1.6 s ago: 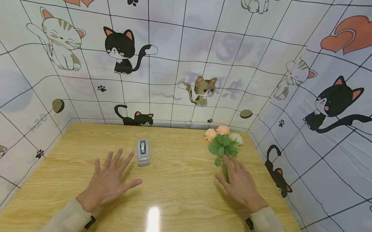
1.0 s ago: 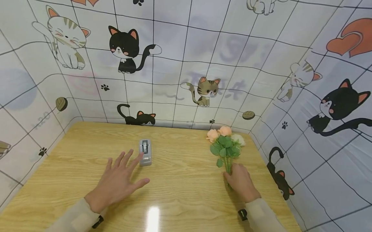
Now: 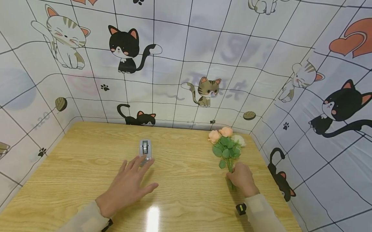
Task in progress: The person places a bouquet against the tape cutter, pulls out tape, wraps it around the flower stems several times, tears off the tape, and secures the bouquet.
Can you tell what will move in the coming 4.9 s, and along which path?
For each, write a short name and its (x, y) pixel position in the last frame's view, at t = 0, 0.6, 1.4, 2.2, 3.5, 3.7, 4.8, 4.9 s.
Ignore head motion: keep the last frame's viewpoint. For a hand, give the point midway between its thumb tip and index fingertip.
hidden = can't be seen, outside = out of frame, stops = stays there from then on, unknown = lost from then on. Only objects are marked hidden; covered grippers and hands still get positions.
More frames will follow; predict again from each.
bouquet of peach and white roses: (227, 148) (221, 146) (198, 139) (163, 139) (117, 165) (113, 167) (109, 172) (109, 173)
left hand: (157, 172) (165, 173) (170, 173) (176, 169) (157, 152) (153, 151) (149, 153) (148, 151)
right hand: (234, 176) (236, 173) (221, 167) (192, 165) (164, 176) (161, 176) (158, 177) (157, 177)

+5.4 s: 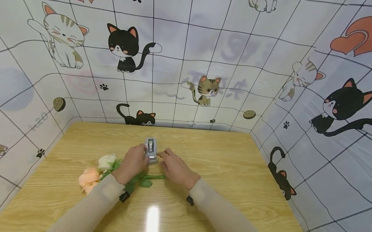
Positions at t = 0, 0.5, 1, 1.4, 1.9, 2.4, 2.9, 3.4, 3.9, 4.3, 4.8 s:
bouquet of peach and white roses: (109, 173) (109, 173) (109, 173) (109, 173) (109, 173) (109, 173) (109, 173) (117, 174) stops
left hand: (149, 154) (151, 157) (151, 156) (150, 158) (152, 166) (155, 180) (154, 183) stops
right hand: (161, 159) (158, 148) (157, 148) (158, 148) (158, 149) (159, 148) (160, 148) (162, 175) (161, 177) (160, 180) (161, 181)

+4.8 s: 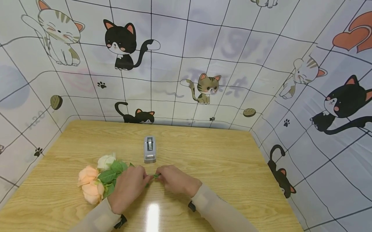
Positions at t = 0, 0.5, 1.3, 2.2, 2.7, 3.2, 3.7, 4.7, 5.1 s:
bouquet of peach and white roses: (113, 175) (113, 174) (109, 173) (109, 171) (106, 171) (103, 173) (106, 172) (104, 170) (103, 171)
left hand: (151, 181) (153, 178) (153, 178) (155, 177) (153, 176) (154, 175) (156, 174) (152, 168) (154, 171)
right hand: (160, 180) (161, 178) (161, 176) (159, 174) (159, 175) (158, 173) (158, 171) stops

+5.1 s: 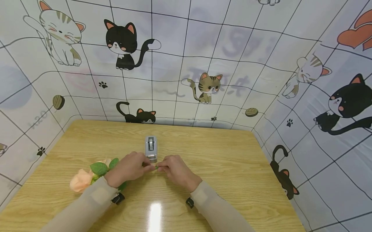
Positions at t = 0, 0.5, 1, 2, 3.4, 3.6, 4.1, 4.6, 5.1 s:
right hand: (159, 168) (158, 168) (159, 167) (159, 165) (157, 152) (158, 154) (161, 173) (161, 174) (159, 171)

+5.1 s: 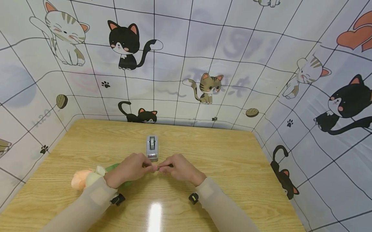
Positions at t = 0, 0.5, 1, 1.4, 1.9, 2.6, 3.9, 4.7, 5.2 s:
bouquet of peach and white roses: (106, 172) (107, 171) (109, 171) (107, 171) (105, 169) (110, 165) (110, 164) (112, 163) (109, 164)
left hand: (157, 172) (158, 173) (158, 172) (157, 171) (153, 162) (158, 169) (155, 164) stops
right hand: (161, 170) (160, 170) (161, 171) (161, 170) (159, 169) (160, 166) (159, 162) stops

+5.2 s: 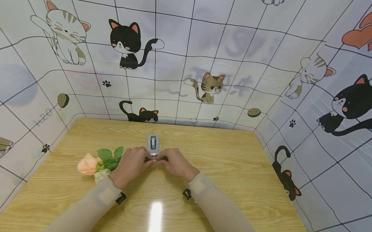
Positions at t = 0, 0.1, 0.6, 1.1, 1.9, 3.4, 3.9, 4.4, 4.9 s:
bouquet of peach and white roses: (110, 164) (109, 164) (109, 163) (111, 161) (114, 161) (147, 125) (155, 121) (162, 121) (165, 120)
left hand: (155, 162) (155, 160) (154, 163) (155, 164) (154, 167) (170, 160) (173, 158) stops
right hand: (159, 162) (158, 162) (157, 163) (157, 163) (158, 166) (172, 165) (172, 166) (170, 168) (167, 167)

